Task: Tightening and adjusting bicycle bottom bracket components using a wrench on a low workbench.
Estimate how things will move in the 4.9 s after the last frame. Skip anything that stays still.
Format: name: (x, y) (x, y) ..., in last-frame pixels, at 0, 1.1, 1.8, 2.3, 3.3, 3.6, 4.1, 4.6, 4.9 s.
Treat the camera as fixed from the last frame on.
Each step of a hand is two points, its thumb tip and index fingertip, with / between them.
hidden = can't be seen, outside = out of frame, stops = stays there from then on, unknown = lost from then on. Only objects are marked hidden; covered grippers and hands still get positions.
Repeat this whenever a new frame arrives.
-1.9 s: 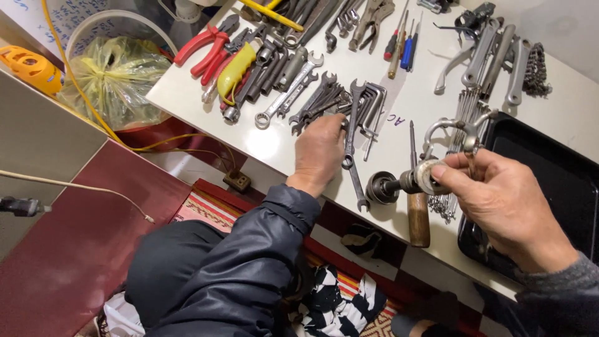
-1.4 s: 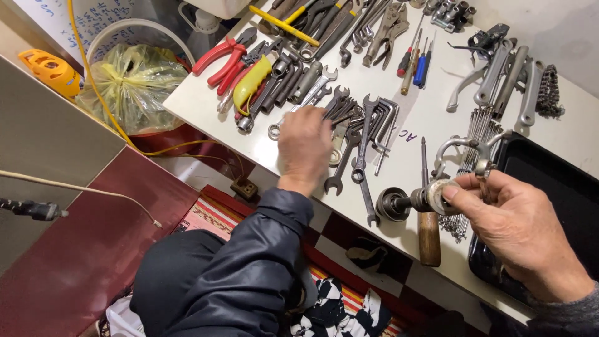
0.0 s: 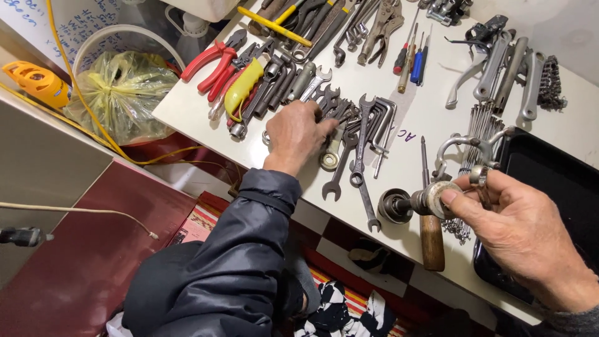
bottom bracket axle with cups: (419, 202) (431, 201) (424, 199) (425, 197) (427, 196) (426, 193) (424, 185) stops
large silver combination wrench: (485, 201) (492, 197) (483, 196) (483, 198) (476, 209) (467, 208) (466, 199) (461, 192) (461, 187)
small dark open-end wrench: hidden (327, 108) (330, 99) (400, 123) (402, 206) (382, 213) (392, 171) (407, 170) (413, 166)
left hand: (340, 122)/(316, 122) (339, 137)/(319, 137) (325, 102)/(314, 113) (384, 84)/(391, 89) (427, 188)/(424, 184) (399, 192)/(408, 184) (395, 171)/(397, 175) (416, 174)/(423, 157) (418, 167)/(433, 149)
right hand: (445, 193)/(450, 195) (457, 190)/(457, 193) (447, 187)/(438, 176) (437, 199)/(438, 171) (434, 210)/(431, 171) (424, 211)/(425, 168) (421, 200)/(436, 163) stops

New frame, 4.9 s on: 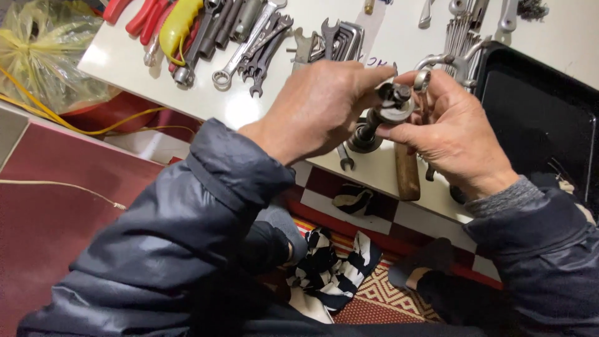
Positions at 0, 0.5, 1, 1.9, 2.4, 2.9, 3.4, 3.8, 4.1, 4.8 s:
bottom bracket axle with cups: (386, 111) (384, 115) (392, 112) (374, 122) (393, 138) (385, 138) (378, 128) (377, 133) (386, 134) (387, 133)
large silver combination wrench: (425, 112) (426, 116) (423, 112) (433, 123) (452, 144) (443, 146) (400, 208) (439, 124) (446, 135) (453, 148)
small dark open-end wrench: (373, 95) (376, 92) (369, 108) (347, 122) (367, 135) (359, 135) (353, 137) (352, 131) (360, 131) (361, 134)
left hand: (378, 95)/(393, 72) (385, 98)/(391, 90) (387, 120)/(376, 72) (368, 130)/(369, 107) (384, 149)/(386, 118) (376, 150)/(379, 119) (371, 144)/(373, 116) (366, 147)/(375, 117) (374, 146)/(381, 117) (376, 146)/(375, 115)
right hand: (381, 132)/(395, 85) (382, 134)/(391, 81) (389, 138)/(386, 82) (433, 119)/(410, 110) (429, 139)/(425, 145) (417, 135)/(418, 143) (387, 149)/(383, 154) (435, 119)/(415, 114) (428, 134)/(413, 133) (418, 137)/(438, 148)

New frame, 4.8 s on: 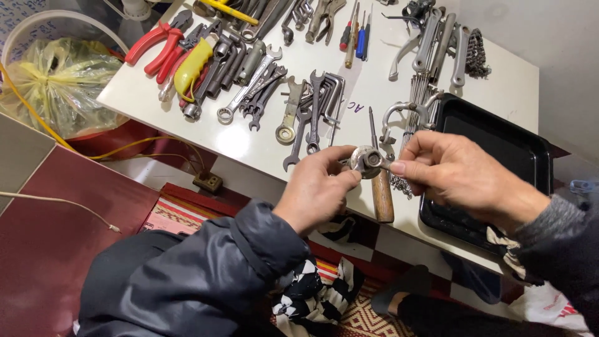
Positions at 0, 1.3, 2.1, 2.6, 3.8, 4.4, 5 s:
bottom bracket axle with cups: (365, 163) (380, 145) (383, 146) (379, 150) (395, 130) (397, 129) (395, 134)
large silver combination wrench: (416, 176) (431, 139) (435, 141) (427, 178) (450, 126) (444, 121) (442, 128)
small dark open-end wrench: (344, 164) (360, 137) (363, 138) (360, 150) (377, 121) (380, 119) (374, 127)
left hand: (357, 174)/(355, 148) (371, 151)/(374, 131) (373, 152)/(379, 136) (373, 160)/(372, 141) (391, 132)/(391, 121) (389, 132)/(395, 124) (386, 137)/(386, 125)
right hand: (390, 167)/(405, 175) (411, 136)/(396, 143) (415, 142)/(402, 149) (401, 163)/(404, 176) (437, 123)/(422, 128) (431, 120)/(418, 123) (427, 128)/(418, 135)

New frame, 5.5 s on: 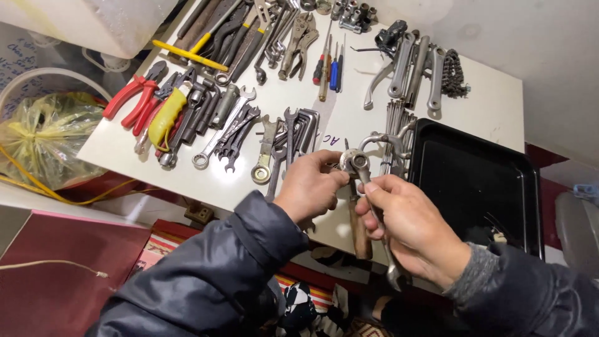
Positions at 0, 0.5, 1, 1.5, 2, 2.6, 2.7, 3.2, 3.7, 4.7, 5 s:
bottom bracket axle with cups: (352, 164) (344, 161) (362, 155) (359, 157) (362, 155) (357, 160) (355, 162) (356, 160) (357, 150) (364, 156) (361, 154)
large silver combination wrench: (379, 220) (404, 170) (410, 151) (406, 146) (404, 152) (403, 158) (402, 162) (400, 157) (387, 197) (408, 153) (406, 154)
left hand: (345, 174)/(344, 158) (334, 167)/(335, 152) (352, 163)/(353, 149) (350, 162)/(355, 148) (352, 165)/(359, 138) (345, 166)/(356, 155) (346, 167)/(355, 157) (349, 161)/(356, 143) (354, 157)/(349, 136) (355, 160)/(363, 144) (354, 160)/(361, 139)
right hand: (366, 187)/(359, 195) (390, 168)/(380, 167) (392, 153)/(384, 158) (390, 150)/(383, 157) (391, 152)/(374, 148) (387, 160)/(369, 152) (383, 163)/(363, 157) (384, 158)/(365, 151) (375, 165)/(370, 148) (392, 153)/(381, 154) (384, 151)/(376, 149)

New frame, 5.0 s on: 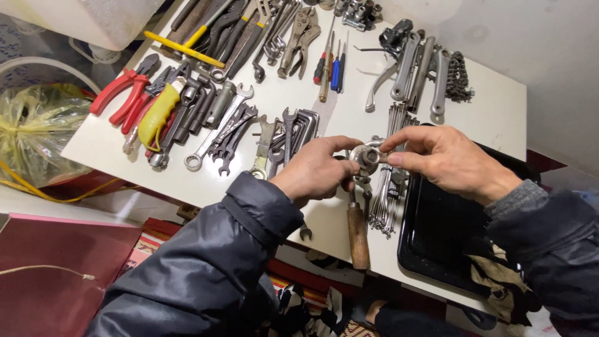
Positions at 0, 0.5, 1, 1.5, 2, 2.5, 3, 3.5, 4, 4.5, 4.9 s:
bottom bracket axle with cups: (363, 161) (361, 154) (355, 157) (363, 169) (361, 165) (359, 158) (360, 171) (360, 176) (362, 163) (358, 169) (359, 175)
large silver combination wrench: (410, 163) (402, 192) (412, 186) (409, 168) (408, 170) (389, 215) (407, 182) (407, 177) (383, 225) (412, 190) (406, 175)
left hand: (355, 167)/(364, 144) (359, 161)/(356, 143) (348, 164)/(348, 149) (355, 172)/(367, 155) (351, 170)/(359, 151) (361, 167)/(358, 148) (350, 177)/(356, 156) (350, 181)/(358, 160) (355, 174)/(359, 153) (349, 175)/(358, 156) (347, 180)/(360, 161)
right hand: (387, 159)/(379, 156) (378, 162)/(376, 170) (393, 167)/(384, 163) (391, 165)/(382, 166) (384, 166)/(372, 154) (379, 178)/(369, 178) (389, 174)/(379, 178) (384, 175)/(378, 181) (375, 187)/(364, 197) (391, 176)/(393, 189) (387, 173)/(388, 186)

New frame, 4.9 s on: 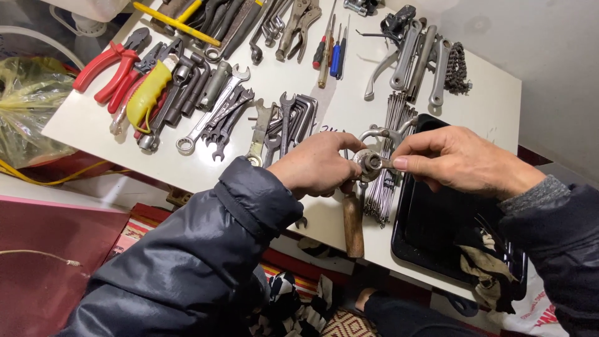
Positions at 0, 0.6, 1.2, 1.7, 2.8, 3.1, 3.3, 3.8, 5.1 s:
bottom bracket axle with cups: (366, 165) (367, 156) (365, 164) (369, 170) (369, 158) (366, 158) (368, 166) (372, 177) (367, 160)
large silver combination wrench: (414, 167) (395, 219) (433, 182) (421, 171) (383, 225) (395, 215) (435, 181) (424, 179) (416, 211)
left hand: (355, 170)/(366, 151) (356, 168)/(365, 147) (354, 170)/(366, 147) (362, 179)/(372, 157) (357, 171)/(364, 146) (354, 169)/(362, 144) (356, 174)/(368, 149) (370, 186)/(377, 163) (353, 169)/(366, 145)
right hand: (395, 164)/(394, 177) (381, 178)/(367, 186) (414, 167)/(405, 176) (399, 168)/(389, 168) (373, 187)/(369, 189) (388, 188)/(375, 184) (420, 166)/(409, 161) (401, 177)/(400, 184) (404, 173)/(389, 174)

